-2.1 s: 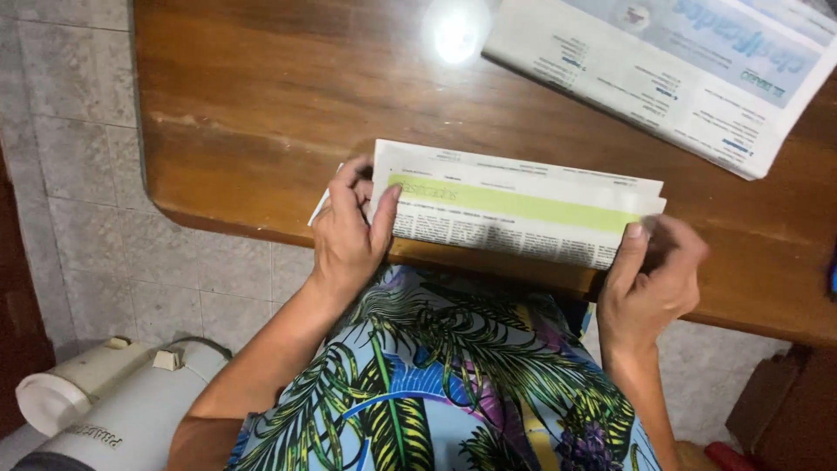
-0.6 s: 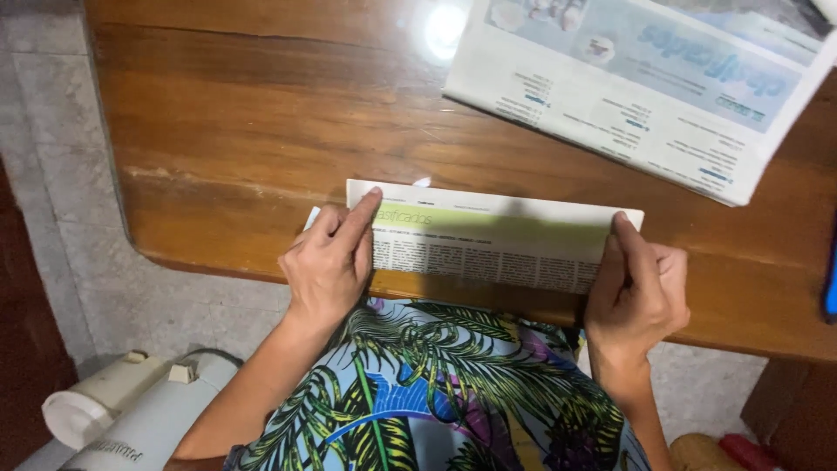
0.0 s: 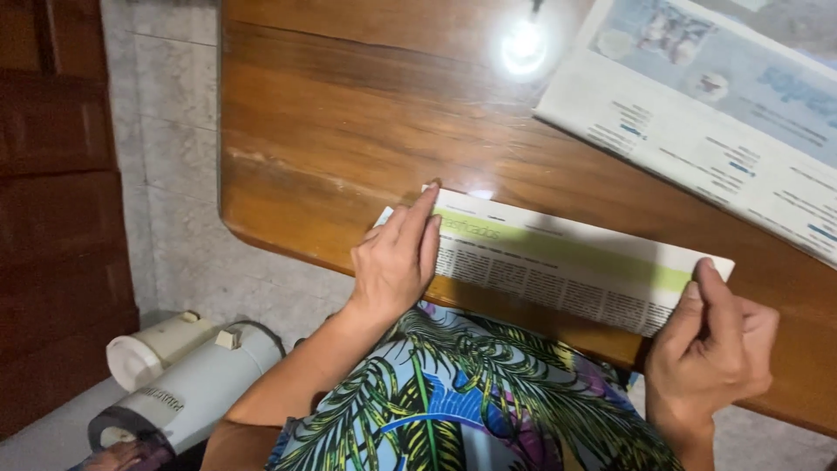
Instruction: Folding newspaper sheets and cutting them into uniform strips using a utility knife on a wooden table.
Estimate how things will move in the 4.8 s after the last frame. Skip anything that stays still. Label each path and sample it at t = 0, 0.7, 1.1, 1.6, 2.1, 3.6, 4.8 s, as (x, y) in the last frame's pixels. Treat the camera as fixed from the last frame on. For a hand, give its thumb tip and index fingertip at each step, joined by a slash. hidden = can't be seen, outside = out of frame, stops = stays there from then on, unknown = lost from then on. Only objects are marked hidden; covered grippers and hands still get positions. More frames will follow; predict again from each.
folded newspaper sheet with green stripe: (562, 262) (562, 262) (563, 261) (568, 261) (576, 265) stops
left hand: (435, 218)/(435, 186) (432, 219)/(431, 203) (438, 218)/(437, 199) (443, 222)/(463, 201) (505, 248)/(523, 216) (524, 268)/(538, 224) (518, 268)/(532, 224)
right hand: (698, 275)/(708, 264) (697, 276)/(705, 265) (696, 276)/(705, 264) (702, 277)/(702, 267) (709, 285)/(733, 286) (696, 293)/(710, 280) (711, 304)/(723, 272)

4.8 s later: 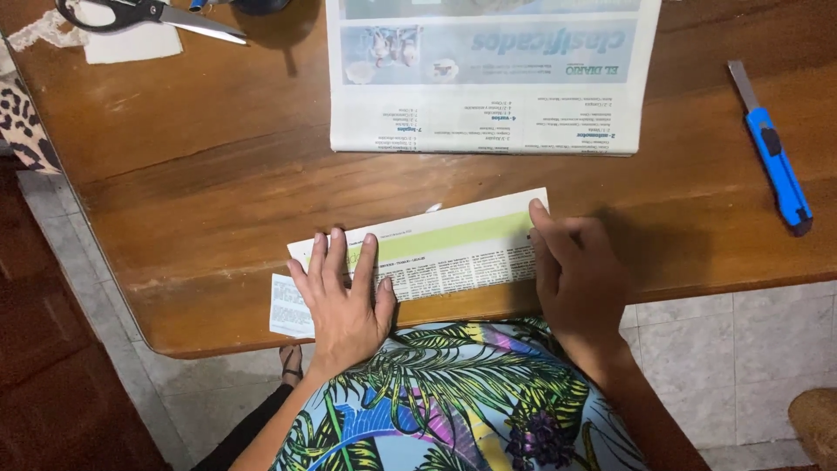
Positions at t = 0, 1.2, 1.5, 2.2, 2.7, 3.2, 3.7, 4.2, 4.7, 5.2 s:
folded newspaper sheet with green stripe: (421, 253) (420, 250) (420, 248) (419, 236) (414, 247) (401, 236) (413, 221) (426, 230) (422, 237) (437, 270)
left hand: (384, 277)/(372, 237) (403, 280)/(368, 233) (411, 280)/(368, 230) (406, 270)/(363, 220) (402, 283)/(360, 226) (400, 280)/(361, 219) (388, 266)/(347, 209) (442, 222)/(415, 177) (452, 202)/(455, 190) (444, 240)/(456, 228)
right hand: (535, 235)/(531, 204) (535, 235)/(530, 200) (536, 232)/(532, 196) (495, 229)/(518, 191) (434, 270)/(461, 246) (423, 272)/(461, 216) (453, 252)/(475, 195) (452, 253)/(480, 199) (450, 260)/(482, 206) (557, 233)/(583, 200)

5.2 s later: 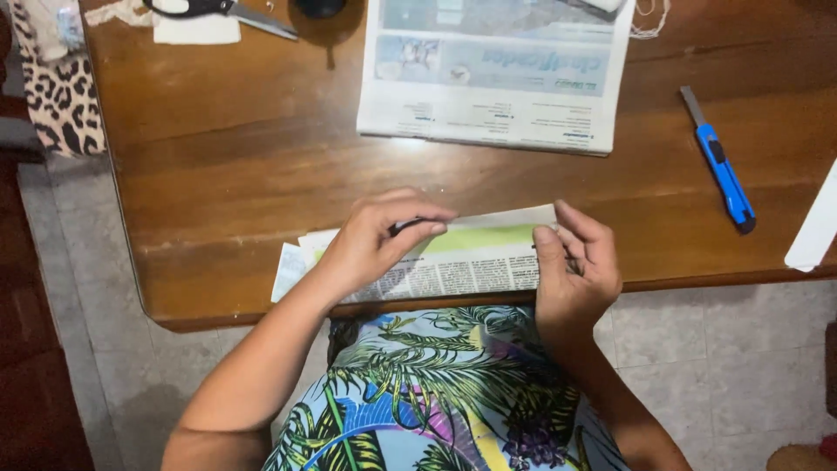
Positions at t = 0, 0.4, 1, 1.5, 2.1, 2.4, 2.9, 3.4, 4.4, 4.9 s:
folded newspaper sheet with green stripe: (434, 258) (427, 256) (407, 237) (406, 223) stops
left hand: (443, 229)/(455, 219) (440, 231)/(452, 217) (428, 208)/(444, 202) (451, 220)/(451, 206) (472, 244)/(451, 194) (476, 248)/(455, 185) (487, 262)/(481, 252) (491, 261)/(470, 247) (334, 271)/(332, 281) (282, 272)/(279, 277)
right hand: (546, 230)/(569, 202) (550, 228)/(562, 217) (522, 208)/(539, 206) (498, 202)/(499, 204) (486, 246)/(494, 200) (519, 248)/(506, 204) (516, 254)/(507, 210) (512, 251)/(502, 207) stops

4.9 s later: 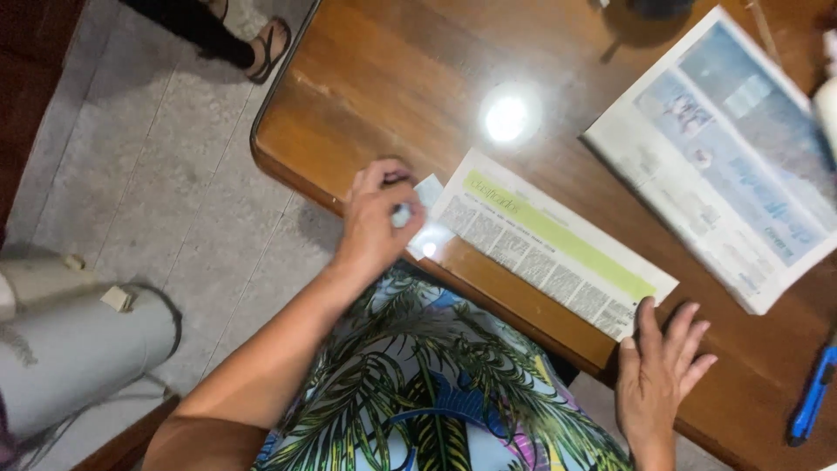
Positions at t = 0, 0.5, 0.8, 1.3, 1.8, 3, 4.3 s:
mate cup with blue straw: (657, 7) (657, 7) outside (696, 58) outside outside outside
blue utility knife: (816, 386) (816, 386) (816, 386) (815, 367) (806, 363) stops
left hand: (418, 208)/(414, 211) (611, 95)/outside (706, 15)/outside (697, 145)/outside outside/(804, 323) outside/(796, 428) unknown
right hand: (628, 339)/(651, 299) (643, 348)/(661, 308) (772, 389)/(809, 379) (809, 372)/outside (804, 371)/(830, 367) (805, 374)/(826, 370) (806, 378)/(827, 374)

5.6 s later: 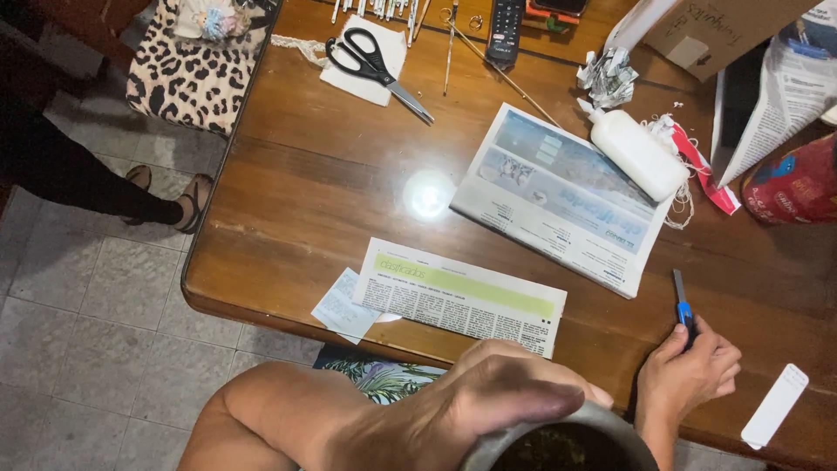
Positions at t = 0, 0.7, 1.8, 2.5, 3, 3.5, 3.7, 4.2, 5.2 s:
folded newspaper sheet with green stripe: (460, 297) (460, 297) (460, 297) (460, 297) (460, 297) (603, 287) (600, 285) (626, 288) (622, 294)
mate cup with blue straw: (560, 447) (548, 439) (418, 184) (370, 144) (391, 153) stops
blue utility knife: (687, 322) (686, 321) (693, 323) (639, 365) (615, 374) (607, 372) (595, 369) (619, 371) (598, 373)
left hand: outside/(577, 388) outside/(581, 395) (435, 226)/(396, 136) (389, 179)/(342, 128) (500, 328)/(533, 332) (519, 337)/(557, 346) (515, 329)/(557, 343) (530, 337)/(564, 327) (523, 336)/(569, 342)
right hand: (684, 330)/(695, 320) (682, 329)/(696, 320) (687, 328)/(700, 319) (637, 366)/(636, 353) (612, 373)/(613, 361) (601, 369)/(600, 358) (595, 366)/(589, 358) (613, 368)/(616, 355) (598, 370)/(595, 361)

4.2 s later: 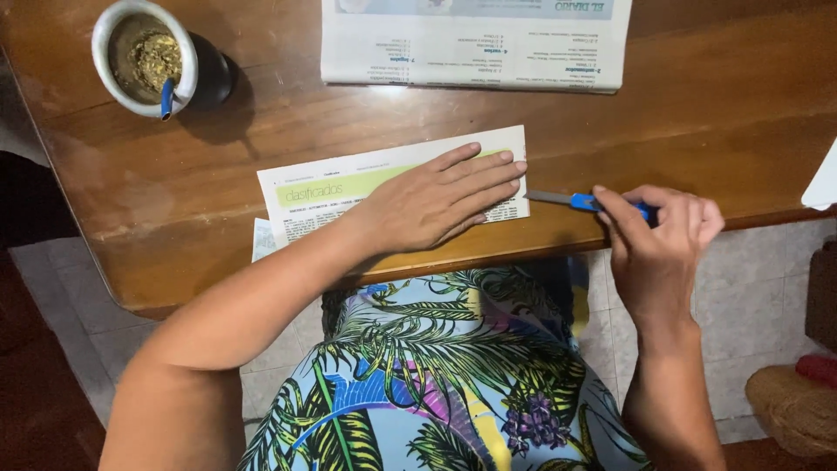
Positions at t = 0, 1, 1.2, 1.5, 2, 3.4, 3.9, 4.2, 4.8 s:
folded newspaper sheet with green stripe: (396, 191) (398, 192) (398, 193) (397, 190) (395, 188) (412, 184) (421, 178) (432, 168) (454, 165)
blue utility knife: (608, 205) (581, 219) (579, 217) (572, 216) (556, 220) (468, 223) (442, 227) (421, 226) (383, 231)
left hand: (485, 212)/(518, 186) (479, 213)/(529, 201) (482, 217)/(527, 203) (484, 215)/(525, 201) (480, 213)/(521, 197) (413, 217)/(444, 203) (421, 213)/(450, 199) (430, 207)/(462, 192) (452, 200)/(490, 187)
right hand: (603, 203)/(599, 189) (581, 215)/(572, 208) (582, 211)/(568, 205) (562, 211)/(555, 205) (546, 217)/(549, 212) (465, 220)/(465, 220) (444, 220)/(444, 223) (422, 217)/(419, 227) (384, 230)/(374, 226)

